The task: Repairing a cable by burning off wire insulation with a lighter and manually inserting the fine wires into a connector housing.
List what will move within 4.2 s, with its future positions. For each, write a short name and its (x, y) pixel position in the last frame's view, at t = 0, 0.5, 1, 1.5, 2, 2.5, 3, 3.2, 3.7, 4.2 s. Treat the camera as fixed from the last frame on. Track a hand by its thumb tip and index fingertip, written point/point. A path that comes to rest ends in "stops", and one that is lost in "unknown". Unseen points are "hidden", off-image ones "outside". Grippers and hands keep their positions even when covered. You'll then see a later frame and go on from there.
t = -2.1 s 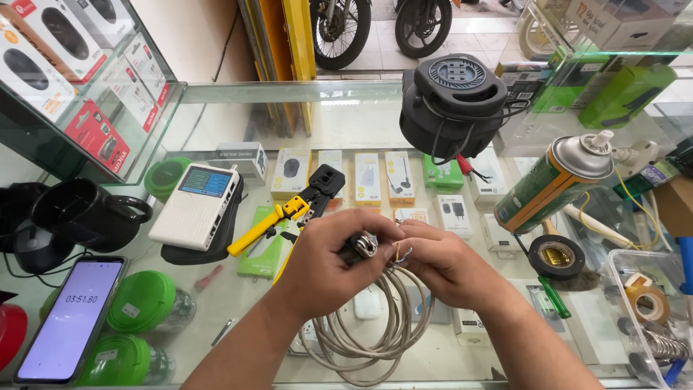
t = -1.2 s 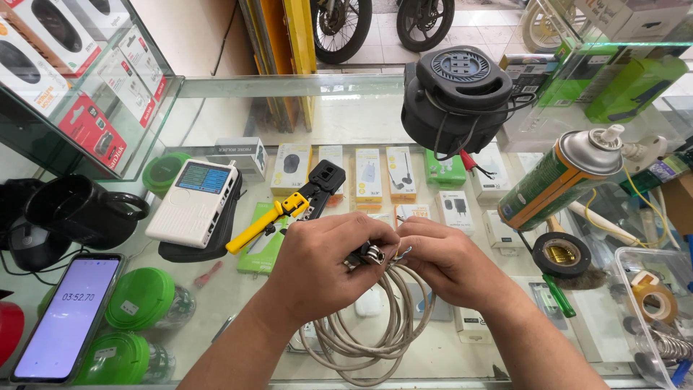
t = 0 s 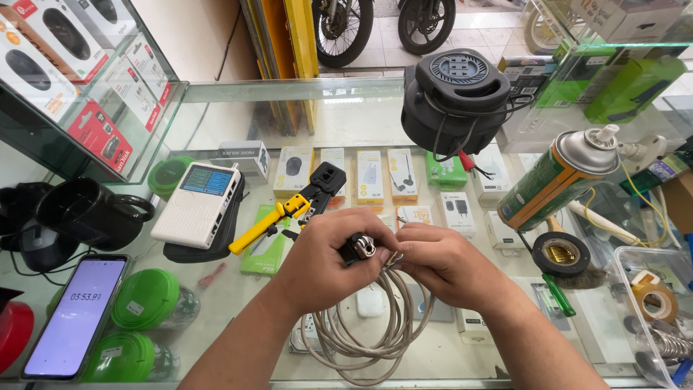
teal lighter with metal top: (357, 248) (351, 235) (349, 238) (349, 238) (328, 219) (370, 262) stops
coiled grey network cable: (367, 320) (366, 320) (366, 320) (367, 320) (372, 322) (378, 325) (383, 331) stops
left hand: (391, 252)/(395, 249) (382, 245)/(385, 247) (389, 240)/(386, 239) (383, 242)/(383, 248) (369, 221)/(368, 226) (383, 233)/(372, 272) (371, 234)/(376, 268) stops
right hand: (394, 258)/(381, 264) (392, 257)/(380, 267) (393, 257)/(381, 267) (395, 256)/(383, 265) (393, 259)/(388, 270) (402, 253)/(395, 267) (397, 262)/(390, 275) stops

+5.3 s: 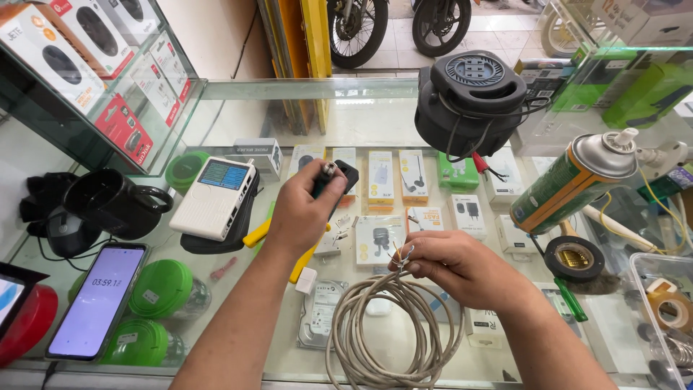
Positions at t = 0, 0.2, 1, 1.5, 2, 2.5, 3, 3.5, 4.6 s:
teal lighter with metal top: (324, 179) (352, 248) (344, 224) (360, 249) (358, 250) (357, 233) (365, 251) (375, 246) (363, 246)
left hand: (343, 183)/(350, 180) (393, 229)/(406, 214) (365, 207)/(367, 209) (394, 247)/(397, 244) (380, 231)/(373, 230) (379, 226)/(387, 219) (400, 246)/(399, 240) (402, 231)/(401, 235) (400, 234)/(407, 224)
right hand: (405, 255)/(397, 271) (409, 252)/(402, 268) (405, 256)/(405, 275) (405, 257)/(399, 270) (398, 266)/(397, 279) (407, 251)/(400, 262) (411, 242)/(398, 252) (416, 239)/(402, 233) (417, 242)/(412, 249)

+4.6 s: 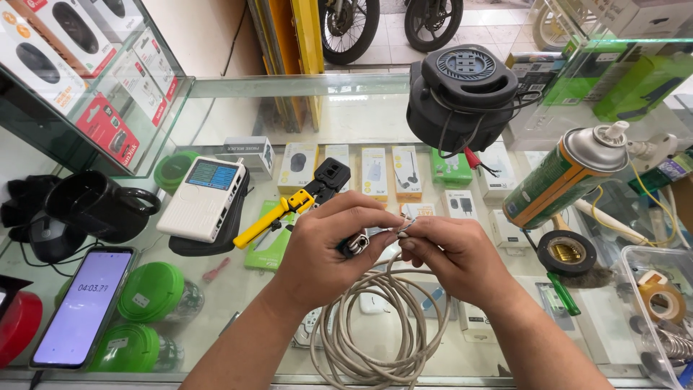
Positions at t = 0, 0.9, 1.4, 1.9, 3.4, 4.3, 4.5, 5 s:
teal lighter with metal top: (353, 245) (357, 231) (360, 233) (351, 220) (371, 246) (369, 243) (348, 201) (350, 227)
left hand: (391, 233)/(398, 222) (395, 238)/(393, 237) (397, 225)/(393, 226) (359, 224)/(361, 197) (372, 222)/(382, 251) (367, 214)/(372, 249) (355, 200)/(370, 219) (373, 233)/(378, 233)
right hand: (409, 240)/(404, 246) (407, 245)/(396, 251) (409, 233)/(406, 228) (417, 231)/(410, 227) (406, 242)/(396, 250) (405, 244)/(396, 250) (407, 242)/(398, 251) (403, 241)/(395, 245)

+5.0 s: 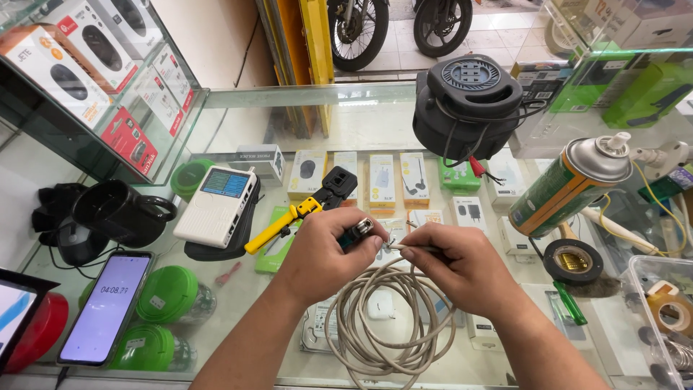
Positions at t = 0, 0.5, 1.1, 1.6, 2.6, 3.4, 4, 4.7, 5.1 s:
teal lighter with metal top: (355, 234) (332, 217) (323, 231) (364, 273) (336, 244) (356, 257) (352, 257) (360, 261) (361, 261)
coiled grey network cable: (391, 322) (390, 322) (389, 320) (387, 324) (397, 321) (388, 328) (388, 329) (385, 336) (408, 340)
left hand: (377, 240)/(382, 240) (351, 213)/(352, 211) (359, 226)/(355, 219) (387, 252)/(393, 252) (355, 235)/(360, 239) (388, 260)/(393, 261) (393, 262)/(393, 252) (396, 262)/(404, 245) (398, 260)/(398, 253)
right hand: (407, 248)/(398, 252) (403, 254)/(397, 259) (415, 252)/(405, 255) (417, 253)/(408, 261) (416, 256)/(413, 262) (402, 268)/(389, 272) (403, 269)/(393, 274) (428, 253)/(413, 255) (421, 254)/(406, 253)

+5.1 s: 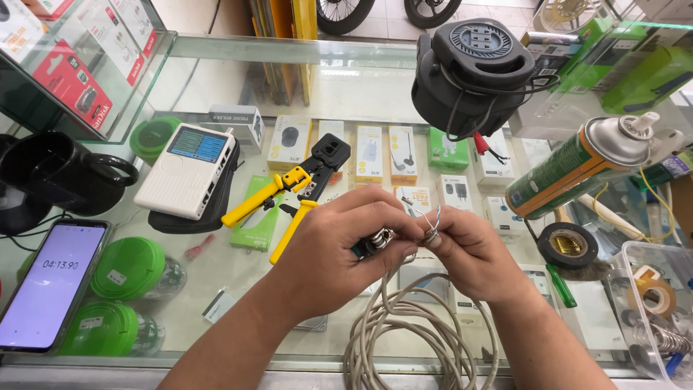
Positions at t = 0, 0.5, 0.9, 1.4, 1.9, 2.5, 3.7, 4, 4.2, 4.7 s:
teal lighter with metal top: (371, 244) (369, 244) (373, 253) (377, 270) (371, 264) (369, 254) (357, 234) (362, 248) (358, 244) (377, 258)
left hand: (415, 243)/(416, 236) (408, 234)/(413, 231) (414, 243)/(419, 242) (412, 240)/(411, 240) (405, 243)/(412, 239) (404, 240)/(400, 238) (402, 240)/(408, 242) (406, 248)/(416, 244) (405, 239)/(405, 233) (403, 222)/(400, 217)
right hand: (428, 236)/(410, 234) (424, 245)/(403, 246) (438, 234)/(419, 239) (428, 239)/(417, 240) (430, 240)/(413, 244) (423, 240)/(415, 240) (427, 256)/(410, 254) (436, 244)/(408, 238) (430, 239)/(415, 235) (419, 234)/(412, 227)

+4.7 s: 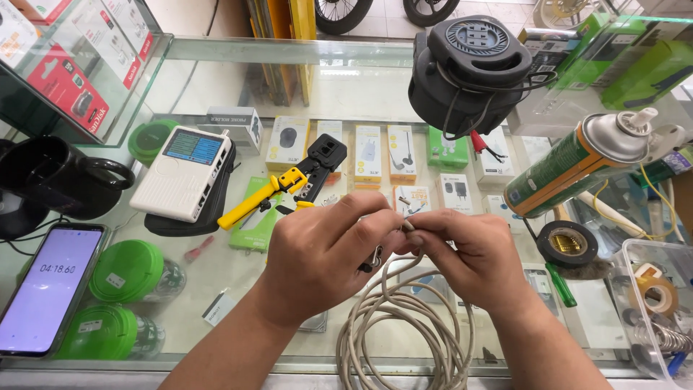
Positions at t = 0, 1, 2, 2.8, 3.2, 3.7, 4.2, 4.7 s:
teal lighter with metal top: (370, 260) (362, 252) (347, 251) (334, 214) (347, 222) (361, 231) (361, 230) (359, 225)
coiled grey network cable: (404, 328) (410, 326) (400, 328) (401, 323) (397, 319) (388, 319) stops
left hand: (397, 223)/(393, 218) (415, 251)/(406, 221) (398, 241)/(410, 236) (361, 222)/(362, 191) (366, 196)/(372, 225) (355, 214)/(366, 251) (356, 214)/(369, 223) (356, 203)/(358, 241)
right hand: (414, 235)/(407, 228) (418, 239)/(417, 229) (418, 245)/(406, 245) (415, 224)/(409, 215) (420, 218)/(426, 213) (401, 233)/(405, 224) stops

